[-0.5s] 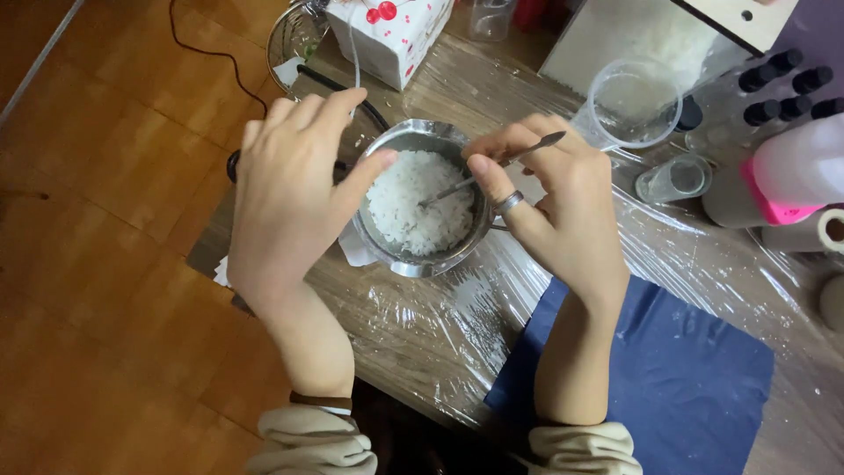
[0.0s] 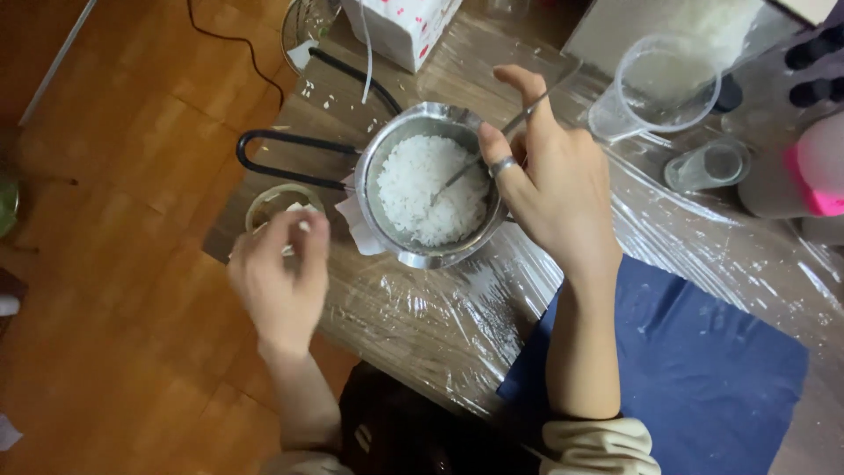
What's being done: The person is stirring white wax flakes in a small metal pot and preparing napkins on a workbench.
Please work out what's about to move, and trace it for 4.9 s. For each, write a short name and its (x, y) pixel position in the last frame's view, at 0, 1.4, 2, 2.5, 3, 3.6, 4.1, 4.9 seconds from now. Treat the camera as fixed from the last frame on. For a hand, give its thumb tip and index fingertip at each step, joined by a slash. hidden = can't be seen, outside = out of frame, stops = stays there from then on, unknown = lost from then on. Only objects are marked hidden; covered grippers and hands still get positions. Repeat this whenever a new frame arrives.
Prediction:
metal melting pot with black handle: (431, 186) (481, 127) (475, 145) (440, 174) (466, 158) (435, 183) stops
thin metal stirring spatula: (501, 136) (555, 111) (557, 126) (521, 146) (546, 136) (492, 148) stops
flat white paper napkin: (360, 224) (360, 224) (369, 193) (368, 212) (367, 227) (369, 242) (364, 235) (376, 231)
left hand: (319, 220)/(329, 219) (384, 224)/(351, 194) (338, 214)/(377, 213) (338, 193)/(401, 157) (345, 226)/(309, 182) (364, 221)/(358, 221) (349, 238)/(349, 244) (342, 276)/(381, 204)
right hand: (490, 131)/(503, 78) (553, 90)/(554, 85) (553, 96)/(555, 100) (510, 116)/(516, 125) (539, 105)/(540, 115) (480, 123)/(479, 125) (474, 118)/(482, 126) (473, 118)/(483, 133)

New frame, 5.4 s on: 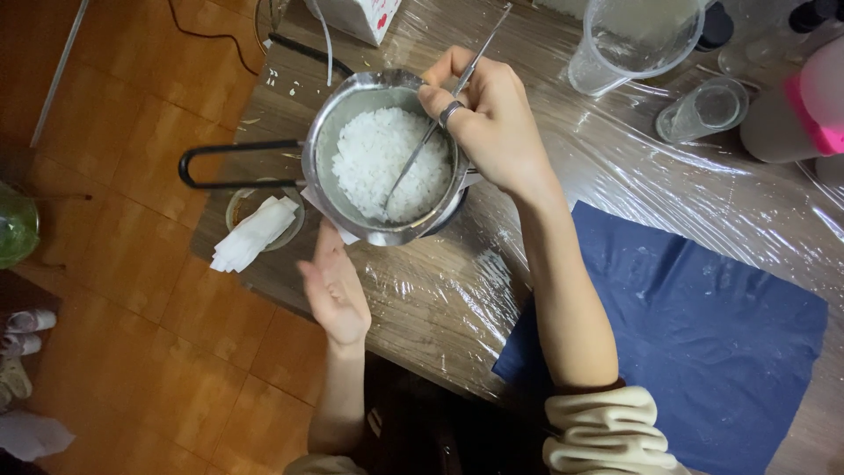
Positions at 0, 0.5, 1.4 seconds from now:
left hand: (306, 260)/(342, 195) (347, 236)/(338, 230) (345, 240)/(336, 231)

